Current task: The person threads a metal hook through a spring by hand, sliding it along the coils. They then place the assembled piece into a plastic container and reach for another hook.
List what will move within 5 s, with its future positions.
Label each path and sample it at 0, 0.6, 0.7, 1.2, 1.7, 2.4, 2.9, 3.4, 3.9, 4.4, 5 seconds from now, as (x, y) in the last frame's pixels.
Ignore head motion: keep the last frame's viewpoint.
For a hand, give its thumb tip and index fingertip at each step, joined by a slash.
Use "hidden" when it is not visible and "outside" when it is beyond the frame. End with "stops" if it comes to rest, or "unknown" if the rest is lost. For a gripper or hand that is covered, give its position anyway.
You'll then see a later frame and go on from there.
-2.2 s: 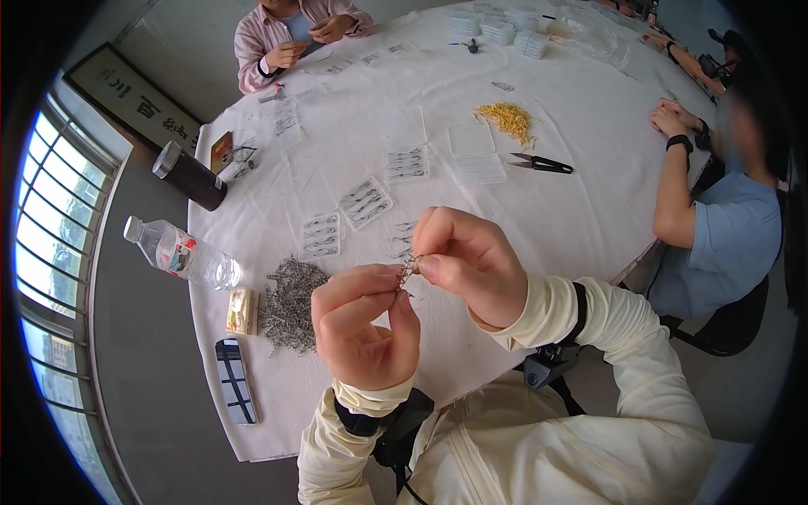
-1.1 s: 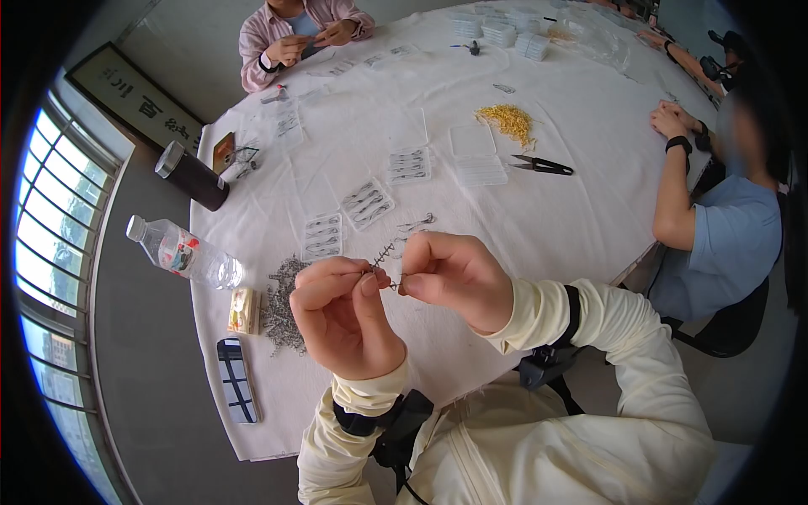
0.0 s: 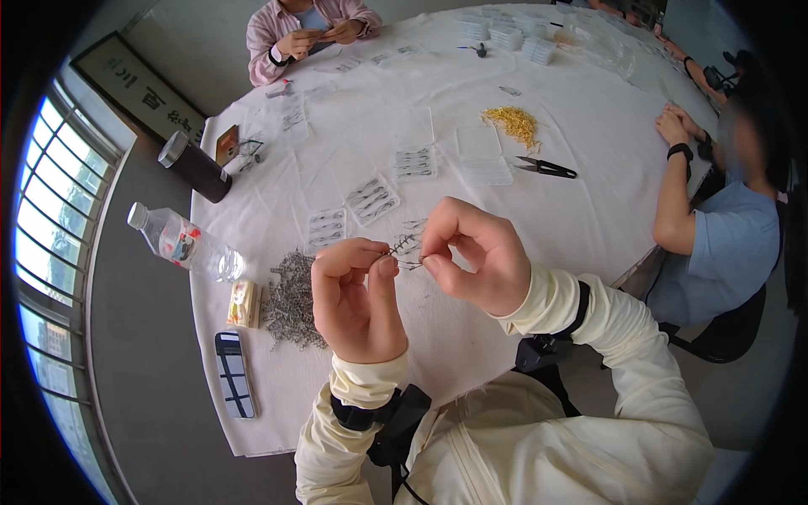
metal coil spring: (401, 245) (398, 254) (396, 253) (406, 242) (404, 245) (403, 257) (409, 268) hidden hidden hidden hidden
metal fishing hook with line: (410, 264) (403, 261) (403, 260) (388, 238) (386, 244) hidden hidden (409, 250) (409, 249) hidden hidden
left hand: (380, 259)/(370, 256) (373, 250)/(373, 243) (369, 247)/(370, 241) (356, 247)/(361, 234) (371, 244)/(372, 242) unknown
right hand: (428, 263)/(426, 253) (425, 263)/(420, 256) (423, 261)/(421, 252) (427, 244)/(424, 240) (425, 252)/(426, 246) (421, 251)/(421, 242) (429, 257)/(432, 252) (420, 259)/(425, 248) stops

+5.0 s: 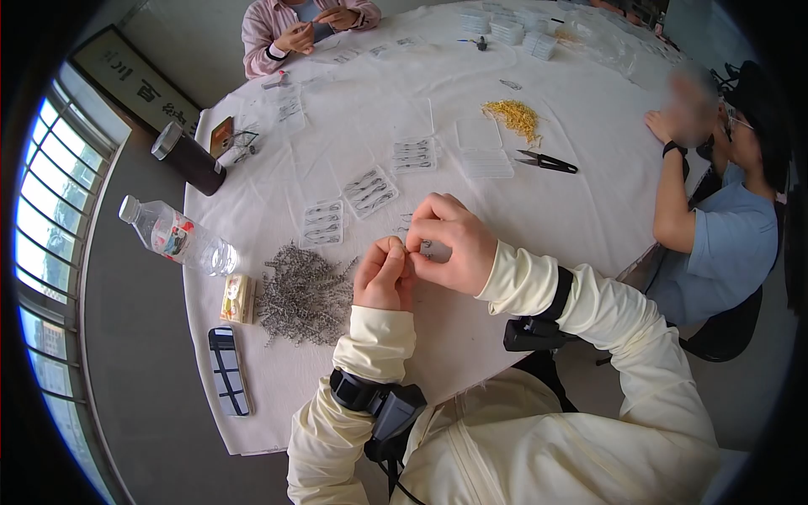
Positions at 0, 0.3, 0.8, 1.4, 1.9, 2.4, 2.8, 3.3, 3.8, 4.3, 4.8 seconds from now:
right hand: (420, 255)/(420, 248) (420, 256)/(422, 248) (419, 252)/(423, 243) (419, 251)/(424, 242) (423, 239)/(426, 229) (427, 255)/(426, 243) (422, 251)/(424, 242) (419, 254)/(424, 239) (415, 257)/(419, 243) (413, 263)/(413, 250) (413, 255)/(410, 246)

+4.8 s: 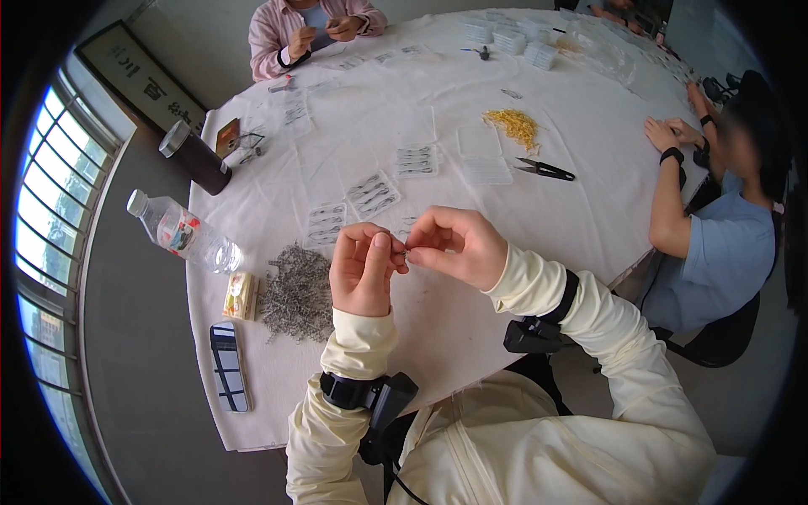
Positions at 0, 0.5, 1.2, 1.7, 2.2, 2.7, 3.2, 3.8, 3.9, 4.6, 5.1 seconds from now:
left hand: (379, 238)/(381, 231) (384, 237)/(386, 233) (395, 240)/(394, 238) (404, 243)/(399, 242) (410, 246)/(403, 244) (408, 250)/(404, 245) (408, 245)/(407, 246) stops
right hand: (414, 255)/(412, 247) (417, 249)/(416, 247) (418, 240)/(414, 241) (423, 234)/(432, 215) (421, 234)/(433, 211) (425, 238)/(422, 232) (430, 236)/(428, 234) (425, 236)/(421, 232) (426, 233)/(420, 227) (427, 237)/(433, 231) (423, 236)/(428, 233)

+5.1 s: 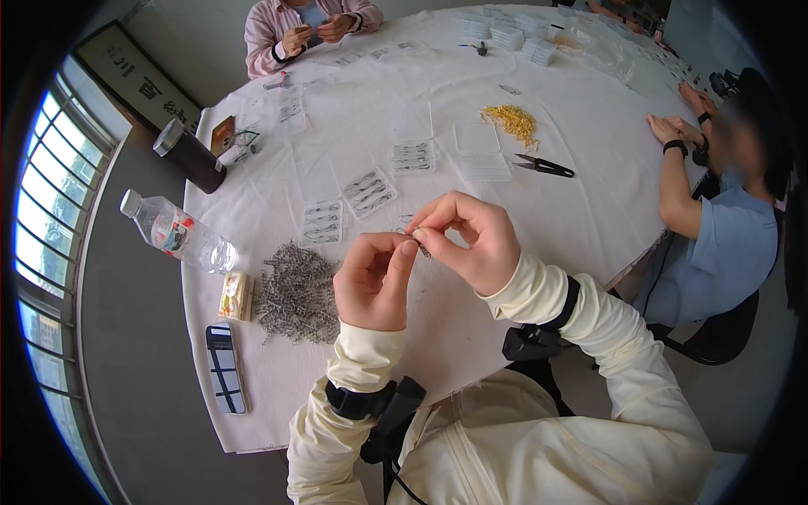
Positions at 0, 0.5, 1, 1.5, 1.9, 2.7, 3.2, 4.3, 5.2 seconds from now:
metal fishing hook with line: (414, 239) (405, 234) (404, 235) (395, 229) (408, 246) (414, 240) stops
left hand: (408, 245)/(407, 246) (397, 241)/(401, 240) (402, 243)/(402, 241) (395, 243)/(391, 239) (399, 248)/(398, 243) (408, 247)/(406, 246) (406, 246)/(402, 246) (409, 255)/(404, 250) (402, 240)/(405, 242)
right hand: (421, 234)/(426, 231) (418, 241)/(419, 232) (424, 241)/(419, 233) (425, 245)/(409, 236) (429, 229)/(418, 217) (430, 235)/(432, 229) (421, 240)/(421, 230) (434, 245)/(426, 234) (422, 236)/(419, 235)

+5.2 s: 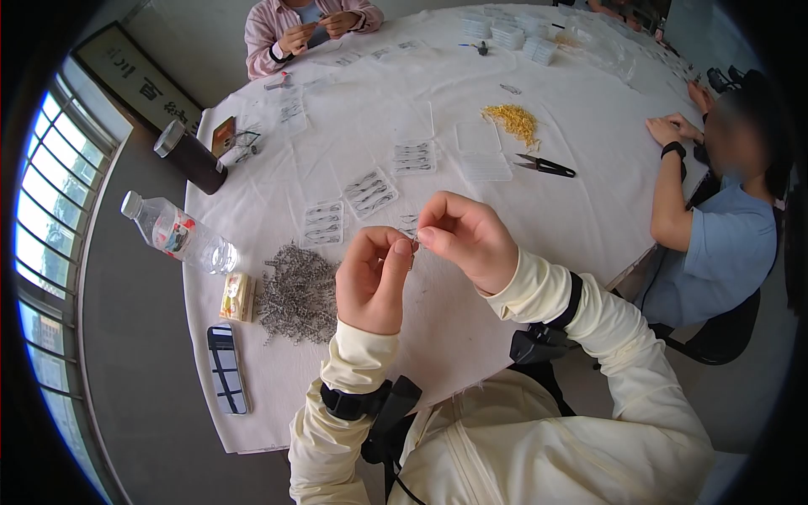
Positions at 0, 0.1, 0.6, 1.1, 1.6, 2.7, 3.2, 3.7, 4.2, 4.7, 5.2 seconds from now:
metal coil spring: (413, 258) (416, 261) (425, 267) (417, 261) (422, 272) (417, 264) (412, 244) (404, 259) (409, 260) (412, 265) (413, 273)
left hand: (403, 241)/(406, 243) (402, 244)/(404, 244) (410, 246)/(413, 248) (408, 254)/(407, 254) (413, 254)/(411, 255) (408, 247)/(411, 243) (389, 238)/(400, 242) (390, 242)/(392, 242) (396, 244)/(397, 244) stops
right hand: (423, 237)/(419, 236) (424, 236)/(420, 235) (426, 233)/(420, 233) (428, 239)/(418, 235) (438, 249)/(437, 242) (428, 245)/(430, 244) (437, 231)/(438, 232) (421, 244)/(421, 244) (426, 240)/(428, 239) (427, 249)/(431, 244) (430, 244)/(435, 243)

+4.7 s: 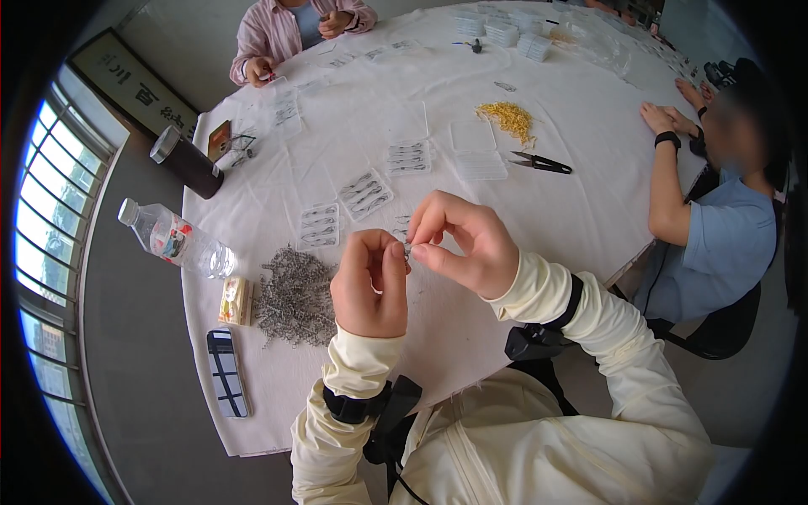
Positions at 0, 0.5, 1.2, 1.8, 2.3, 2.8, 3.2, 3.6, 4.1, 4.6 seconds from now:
metal coil spring: (407, 266) (407, 274) (409, 283) (411, 275) (417, 264) (418, 262) (412, 275) (416, 270) (415, 269) (418, 261)

